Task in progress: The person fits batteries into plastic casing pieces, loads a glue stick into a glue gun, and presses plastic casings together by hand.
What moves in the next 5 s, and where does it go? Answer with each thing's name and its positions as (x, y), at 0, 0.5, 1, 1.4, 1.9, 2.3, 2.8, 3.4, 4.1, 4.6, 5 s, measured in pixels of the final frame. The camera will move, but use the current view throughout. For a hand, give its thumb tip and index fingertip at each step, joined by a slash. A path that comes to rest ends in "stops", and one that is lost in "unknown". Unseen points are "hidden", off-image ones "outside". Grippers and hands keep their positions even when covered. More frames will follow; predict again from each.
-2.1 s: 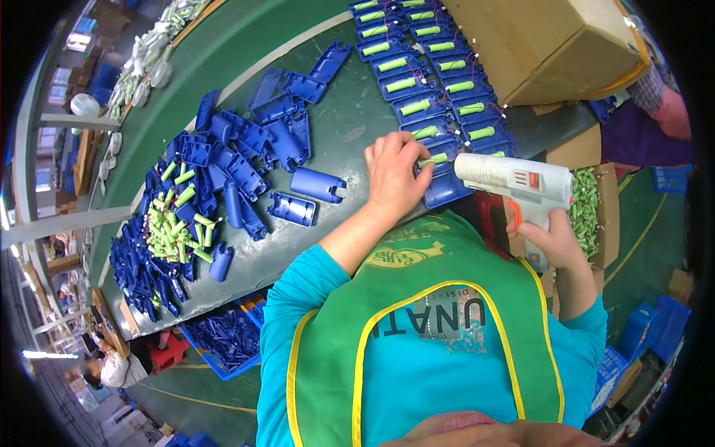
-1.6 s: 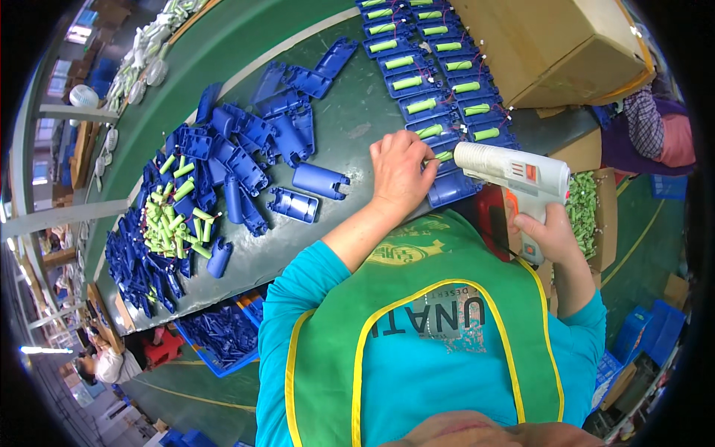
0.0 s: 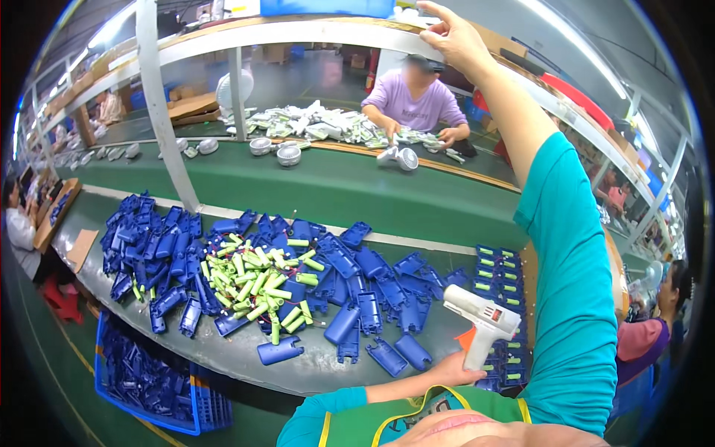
white hot glue gun: (486, 320) (486, 323) (503, 349) (503, 356) (502, 363) (520, 375) (541, 391) (520, 397) (534, 394) (534, 387) (528, 403)
long translucent glue stick: hidden hidden (584, 392) (584, 397) (585, 402) (569, 431) (596, 411) (583, 425) (589, 413) (589, 404) (593, 413)
left hand: (486, 375)/(481, 357) (482, 378)/(480, 360) (481, 403)/(480, 383) (484, 406)/(482, 395) (488, 415)/(487, 397) (497, 421)/(502, 398) (477, 377)/(478, 371) (475, 370)/(478, 365) (426, 363)/(433, 356) (304, 317)/(311, 311) (329, 302)/(332, 298)
right hand: (428, 35)/(427, 11) (604, 27)/(595, 14) (586, 397)/(575, 403) (578, 389)/(571, 384) (562, 388)/(560, 383) (510, 403)/(515, 377) (529, 411)/(523, 392) (509, 412)/(511, 397) (533, 417)/(521, 396) (540, 402)/(519, 397) (528, 417)/(513, 413)

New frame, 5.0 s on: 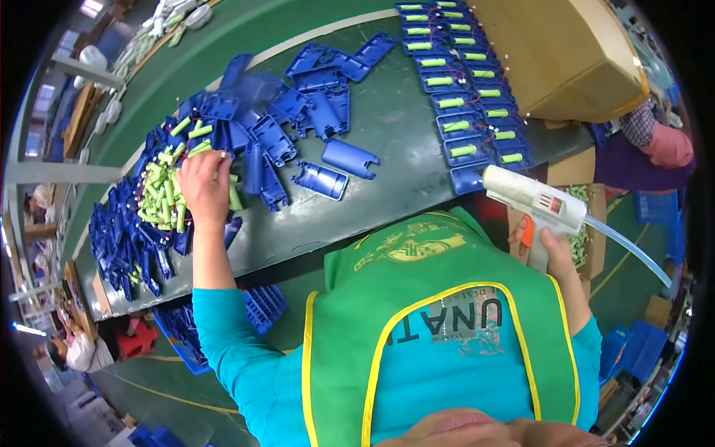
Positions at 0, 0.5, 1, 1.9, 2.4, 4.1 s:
white hot glue gun: (542, 206) (529, 213) (536, 215) (537, 214) (537, 218) (539, 141)
long translucent glue stick: (631, 246) (629, 252) (631, 254) (623, 255) (624, 263) (626, 199)
green battery with wires: (204, 156) (312, 147) (419, 149) (474, 176) stops
blue plastic casing half: (347, 65) (347, 65) (347, 65) (347, 65) (347, 65) (357, 36)
left hand: (228, 160)/(227, 156) (417, 151)/(426, 139) (419, 159)/(416, 148) (465, 182)/(462, 179) (467, 183)/(463, 176) (349, 60)/(344, 54)
right hand: (545, 231)/(525, 219) (524, 242)/(517, 219) (530, 248)/(522, 220) (531, 242)/(525, 228) (530, 247)/(527, 229) (538, 170)/(516, 154)

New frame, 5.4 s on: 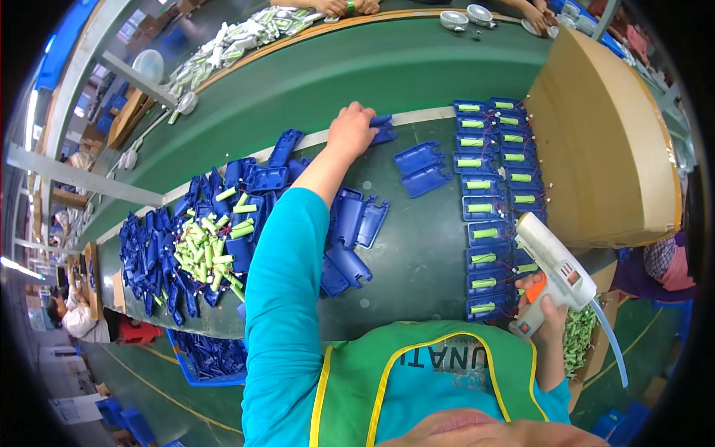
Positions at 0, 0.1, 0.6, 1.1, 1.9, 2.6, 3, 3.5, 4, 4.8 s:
white hot glue gun: (559, 268) (558, 269) (556, 271) (558, 271) (519, 123) (562, 190) (586, 286) (555, 250) (578, 179) (394, 180)
long translucent glue stick: (613, 340) (613, 340) (612, 341) (612, 344) (630, 135) (659, 233) (654, 350) (621, 328) (653, 277) (527, 258)
blue plastic casing half: (425, 180) (425, 180) (425, 180) (425, 180) (425, 180) (425, 180) (425, 180) (425, 180) (438, 184) (437, 164)
blue plastic casing half: (417, 159) (417, 159) (417, 159) (417, 159) (417, 159) (436, 170) (440, 170) (440, 164) (436, 161) (422, 146)
blue plastic casing half: (382, 134) (393, 126) (434, 143) (444, 146) (431, 148) (442, 149) (442, 148) (434, 147) (422, 146) hidden
blue plastic casing half: (378, 121) (387, 114) (428, 122) (435, 122) (432, 128) (433, 127) (422, 126) (415, 124) stops
left hand: (377, 132)/(373, 118) (389, 126)/(383, 113) (427, 141)/(425, 123) (437, 144)/(442, 130) (401, 208)/(402, 191) (438, 171)/(442, 134) (437, 165)/(439, 134) (434, 165)/(431, 132) (436, 200)/(442, 162) (434, 256)/(425, 235)
right hand: (546, 298)/(538, 274) (544, 299)/(537, 274) (541, 300)/(535, 276) (541, 300)/(535, 277) (517, 135)/(498, 143) (567, 216)/(542, 208) (590, 316)/(565, 299) (566, 273)/(532, 255) (585, 198)/(552, 180) (486, 123)/(500, 98)

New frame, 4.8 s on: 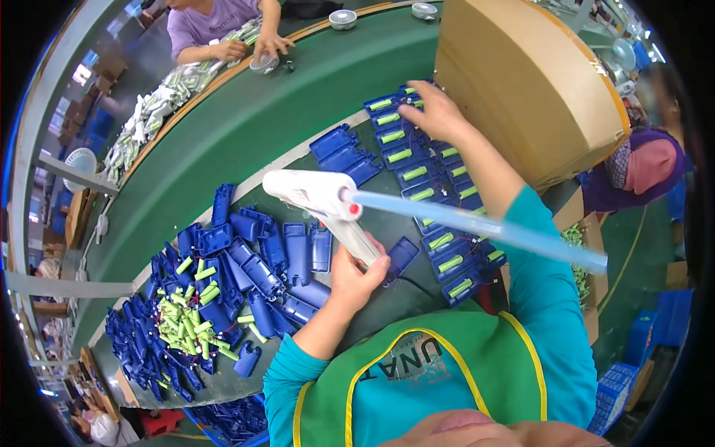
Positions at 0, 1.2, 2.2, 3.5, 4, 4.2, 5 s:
white hot glue gun: (326, 203) (363, 214) (368, 210) (377, 208) (373, 207) (372, 206) (374, 193)
long translucent glue stick: (480, 226) (500, 281) (497, 281) (510, 270) (507, 269) (505, 270) (522, 244)
blue casing with green battery: (380, 105) (380, 105) (368, 112) (348, 110) (376, 116) (388, 123) hidden
left hand: (389, 259)/(375, 242) (407, 278)/(393, 256) (407, 277)/(393, 254) (412, 274)/(399, 255) (410, 271)/(397, 252) (410, 270)/(396, 249) (414, 269)/(398, 243)
right hand: (398, 116)/(405, 87) (365, 110)/(359, 97) (378, 128)/(366, 104) (372, 108)/(370, 109) (402, 113)/(401, 114) (413, 109)/(412, 109) (441, 152)/(420, 136)

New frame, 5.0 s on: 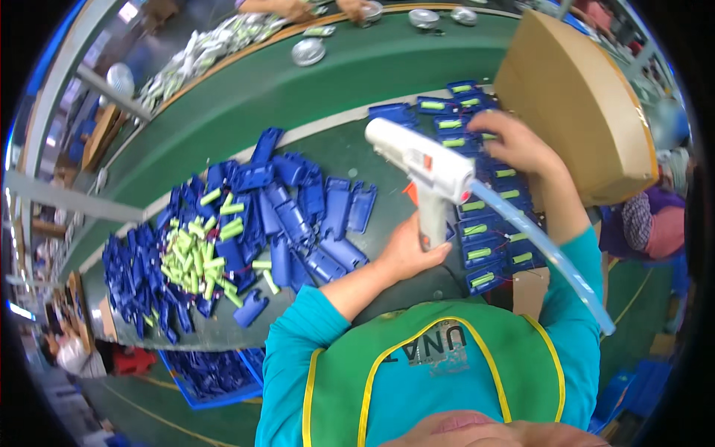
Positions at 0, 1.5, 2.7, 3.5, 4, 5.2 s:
white hot glue gun: (427, 167) (444, 88) (448, 92) (468, 94) (463, 95) (462, 110)
long translucent glue stick: (551, 248) (535, 43) (531, 47) (540, 74) (553, 76) (557, 90)
left hand: (448, 248)/(437, 220) (417, 208)/(409, 195) (376, 123)/(375, 99) (323, 146)/(321, 141) (212, 202)/(212, 195) (396, 117)/(392, 115)
right hand: (495, 147)/(478, 128) (447, 108)/(437, 105) (450, 106)/(443, 112) (480, 103)/(460, 106) (474, 109)/(454, 111) (461, 131)/(454, 132)

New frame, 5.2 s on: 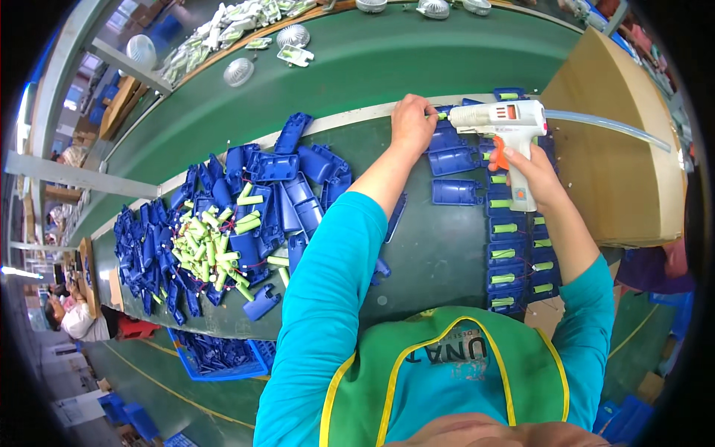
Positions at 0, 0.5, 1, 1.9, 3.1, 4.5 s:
white hot glue gun: (508, 124) (506, 121) (510, 116) (509, 123) (501, 142) (519, 143)
long translucent glue stick: (611, 124) (611, 125) (609, 116) (611, 123) (609, 123) (622, 156)
green battery with wires: hidden hidden hidden hidden (211, 184) (413, 205)
green battery with wires: hidden hidden hidden hidden (270, 197) (412, 265)
left hand: (434, 116)/(431, 114) (434, 116)/(430, 114) (421, 114)/(418, 103) (435, 117)/(430, 114) (220, 186)/(224, 166) (412, 197)/(410, 193)
right hand: (505, 148)/(497, 145) (498, 148)/(494, 146) (508, 137)/(497, 136) (504, 150)/(499, 151) (504, 166)/(492, 161) (522, 177)/(503, 158)

